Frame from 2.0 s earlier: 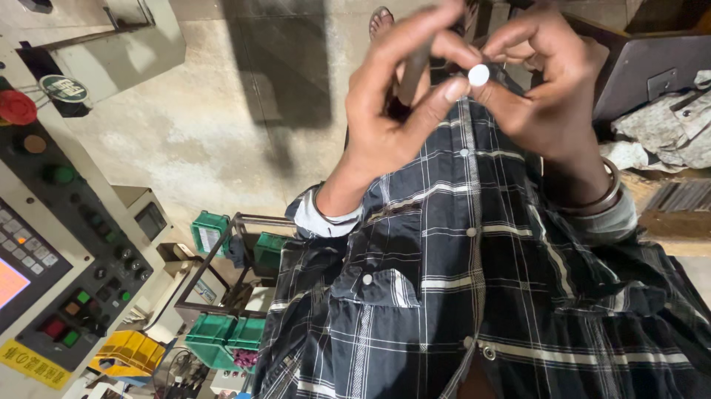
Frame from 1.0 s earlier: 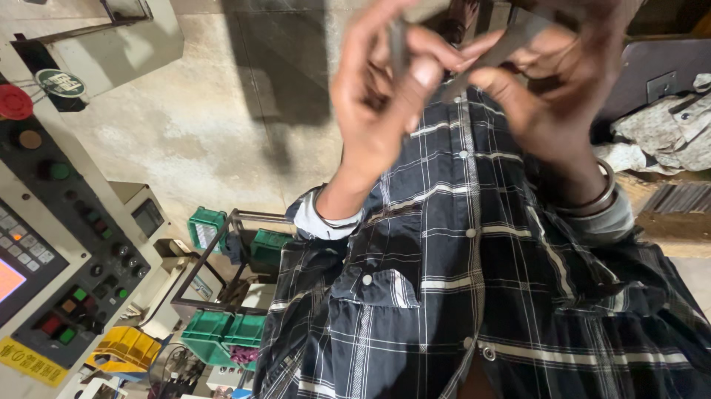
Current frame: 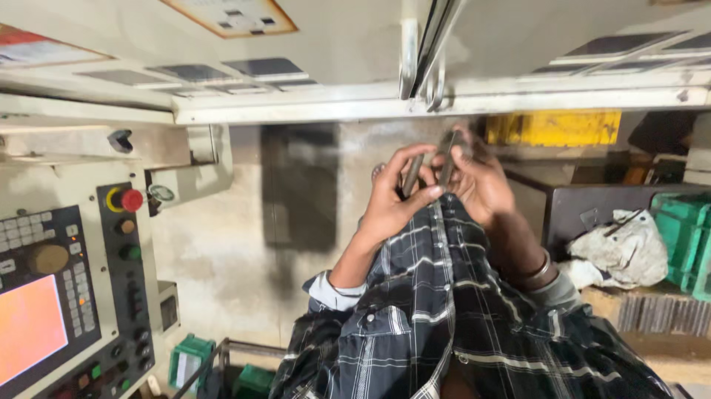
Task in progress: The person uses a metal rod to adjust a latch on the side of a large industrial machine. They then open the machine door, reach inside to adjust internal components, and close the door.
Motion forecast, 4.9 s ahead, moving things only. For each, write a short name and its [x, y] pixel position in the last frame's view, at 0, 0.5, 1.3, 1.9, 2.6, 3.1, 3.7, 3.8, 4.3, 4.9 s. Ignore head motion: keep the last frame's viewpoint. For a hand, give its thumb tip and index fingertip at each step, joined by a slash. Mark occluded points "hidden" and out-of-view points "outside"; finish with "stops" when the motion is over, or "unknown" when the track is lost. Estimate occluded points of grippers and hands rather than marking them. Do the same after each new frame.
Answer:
dark steel rod: [449, 161] [447, 145] hidden hidden hidden hidden hidden hidden hidden [616, 100]
dark steel rod: [412, 174] [368, 144] [378, 93] [430, 112] [450, 127] [442, 129] [441, 119] [437, 114] [407, 80] [242, 122]
cream sliding door with red labels: [256, 50] [256, 50] [256, 50] [256, 50] [256, 50] [256, 50] outside outside outside [113, 64]
cream sliding door with orange labels: [572, 44] [572, 44] [572, 44] [572, 44] [572, 44] [572, 44] [677, 27] [667, 22] [629, 46] outside
left hand: [440, 192]/[433, 149] [367, 122]/[339, 80] [399, 88]/[392, 66] [448, 111]/[442, 89] [466, 133]/[465, 106] [458, 133]/[460, 107] [456, 121]/[454, 97] [456, 115]/[454, 91] [429, 87]/[420, 69] [221, 100]/[198, 93]
right hand: [457, 153]/[451, 129] [433, 145]/[472, 98] [386, 119]/[384, 107] [414, 134]/[420, 111] [421, 145]/[426, 126] [418, 142]/[422, 127] [426, 131]/[434, 113] [429, 126]/[439, 102] [444, 109]/[453, 82] [622, 85]/[671, 62]

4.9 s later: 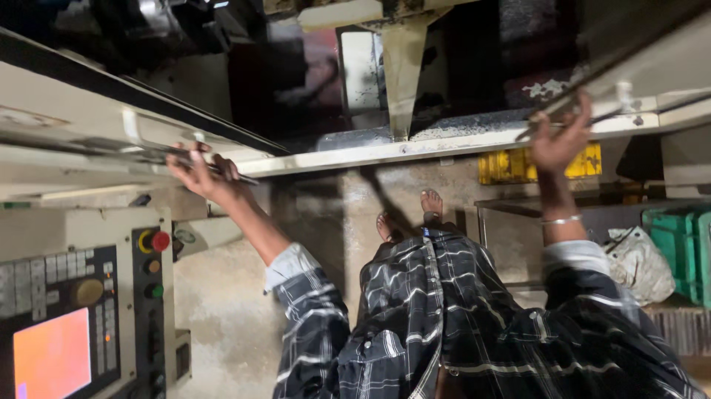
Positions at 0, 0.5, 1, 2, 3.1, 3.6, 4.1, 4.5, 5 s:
dark steel rod: [541, 124] hidden hidden hidden [481, 32] [479, 33] hidden hidden hidden
dark steel rod: [213, 168] [103, 191] [158, 212] [286, 228] [303, 229] [306, 228] [305, 237] stops
cream sliding door with red labels: [100, 127] [3, 182] [207, 323] stops
cream sliding door with orange labels: [650, 67] [605, 110] hidden hidden hidden hidden hidden hidden hidden
left hand: [193, 151]/[174, 146] [35, 191]/[43, 175] [121, 211]/[131, 195] [264, 230]/[280, 211] [282, 231]/[292, 211] [287, 232]/[294, 210] [286, 233]/[297, 218] [281, 238]/[296, 222] [279, 243]/[293, 224]
right hand: [543, 111]/[576, 89] [572, 136]/[614, 113] [374, 104]/[360, 109] [402, 27]/outside [478, 37]/[498, 22] [479, 54]/[491, 33] [483, 39]/[469, 33] [470, 49]/[487, 31] [476, 36]/[490, 19]

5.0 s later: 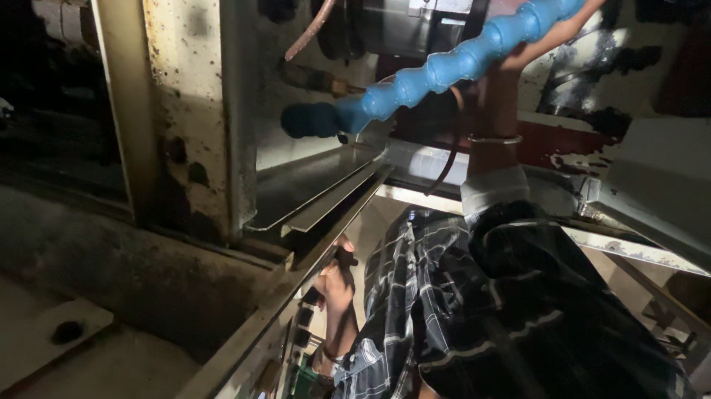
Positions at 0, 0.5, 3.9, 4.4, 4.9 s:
left hand: [320, 263]/[335, 239] [322, 262]/[334, 239] [511, 118]/[505, 105] [507, 119]/[504, 100] [507, 109]/[501, 100]
right hand: [556, 11]/outside [478, 40]/[487, 21] unknown

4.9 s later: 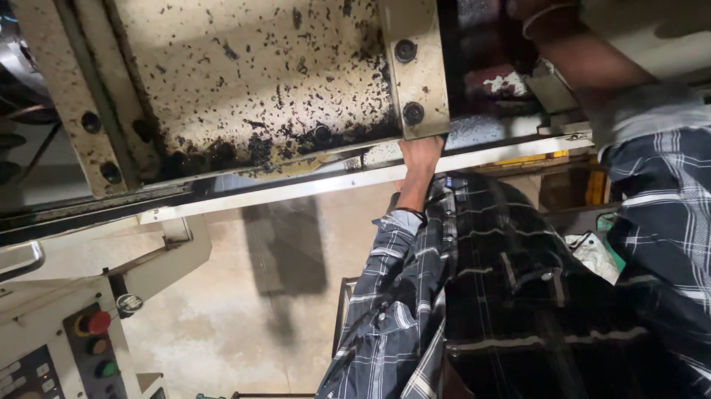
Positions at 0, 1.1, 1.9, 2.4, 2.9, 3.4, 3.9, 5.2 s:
cream sliding door with red labels: [61, 227] [61, 227] hidden hidden [102, 214] [223, 162] [297, 136] [297, 136]
cream sliding door with orange labels: hidden [647, 99] [647, 99] [650, 147] [581, 157] [476, 167] [440, 219] [440, 219]
shiny machined steel rod: hidden [384, 205] [152, 327] [123, 303] [79, 266] [240, 268] [276, 309] hidden
shiny machined steel rod: hidden [405, 180] hidden hidden hidden [426, 239] [408, 275] [322, 298]
left hand: [436, 135]/[431, 127] [383, 205]/[375, 183] [147, 316]/[148, 313] unknown
right hand: [475, 23]/outside [404, 189]/[401, 174] [577, 195]/[584, 183] [585, 225]/[587, 217] [612, 224]/[606, 212] [405, 236]/[408, 224] [401, 270]/[403, 259] [313, 306]/[320, 308]

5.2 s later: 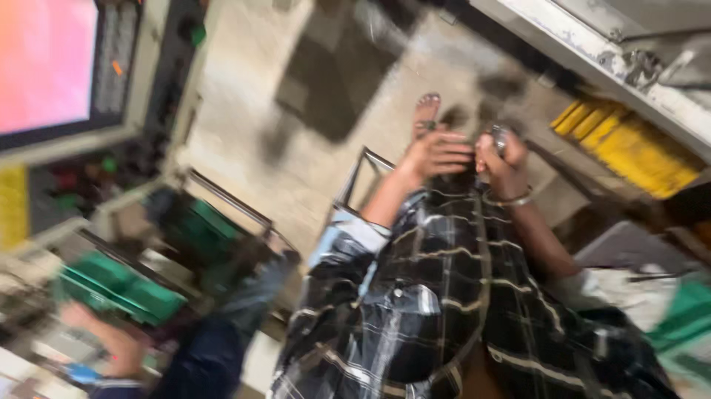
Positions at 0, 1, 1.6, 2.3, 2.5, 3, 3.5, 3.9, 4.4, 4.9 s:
shiny machined steel rod: hidden [606, 312] [644, 305] [573, 242] [576, 242] [569, 239] [570, 247] [560, 224] [561, 229] [557, 230]
shiny machined steel rod: [498, 140] [610, 327] [657, 317] [594, 253] [594, 251] [590, 247] [595, 256] [581, 227] [582, 233] [575, 232]
small flat metal gauge: [645, 278] [645, 278] [665, 238] [568, 238] [570, 239] [568, 232] [560, 221] [550, 215] [552, 221] [555, 224]
left hand: [440, 128]/[459, 141] [647, 258]/[676, 229] [656, 222]/[655, 225] [585, 223]/[599, 219] [586, 224]/[600, 218] [583, 209]/[592, 197] [560, 192]/[561, 182] [565, 194]/[568, 188] [568, 201]/[574, 191] [568, 204]/[574, 192]
right hand: [484, 141]/[482, 149] [606, 319]/[597, 314] [651, 314]/[636, 309] [578, 246]/[573, 249] [580, 244]/[586, 243] [570, 240]/[584, 240] [578, 252]/[585, 251] [566, 227]/[570, 227] stops

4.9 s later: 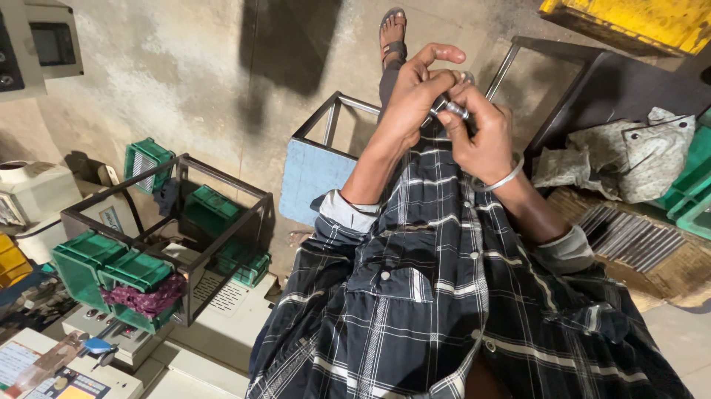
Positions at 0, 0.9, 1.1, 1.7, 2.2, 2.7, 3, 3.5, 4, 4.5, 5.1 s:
shiny machined steel rod: [438, 114] [437, 118] [432, 111] hidden hidden hidden [434, 96] [433, 95] [433, 94] [442, 87] [454, 79]
shiny machined steel rod: [458, 111] [465, 119] [457, 109] [449, 107] [405, 145] [459, 127] [457, 88] [450, 91] [461, 85] [481, 62] [480, 74]
small flat metal gauge: [438, 106] [434, 96] [432, 100] [431, 105] [395, 131] [415, 106] [428, 91] [427, 87] [432, 84] [424, 55] [451, 65]
left hand: [454, 76]/[460, 58] [445, 65]/[448, 46] [446, 73]/[451, 52] [439, 86]/[442, 62] [400, 96]/[392, 83] [376, 85]/[375, 77] [438, 60]/[443, 55] [434, 43]/[437, 37] [449, 42]/[451, 16] [437, 8]/outside [481, 22]/[480, 16]
right hand: [442, 112]/[452, 111] [444, 116]/[453, 116] [440, 110]/[452, 114] [425, 117]/[440, 109] [378, 166]/[397, 151] [432, 135]/[455, 129] [442, 100]/[447, 101] [432, 91]/[439, 90] [436, 96]/[444, 89] [447, 77]/[470, 69] [460, 82]/[466, 77]

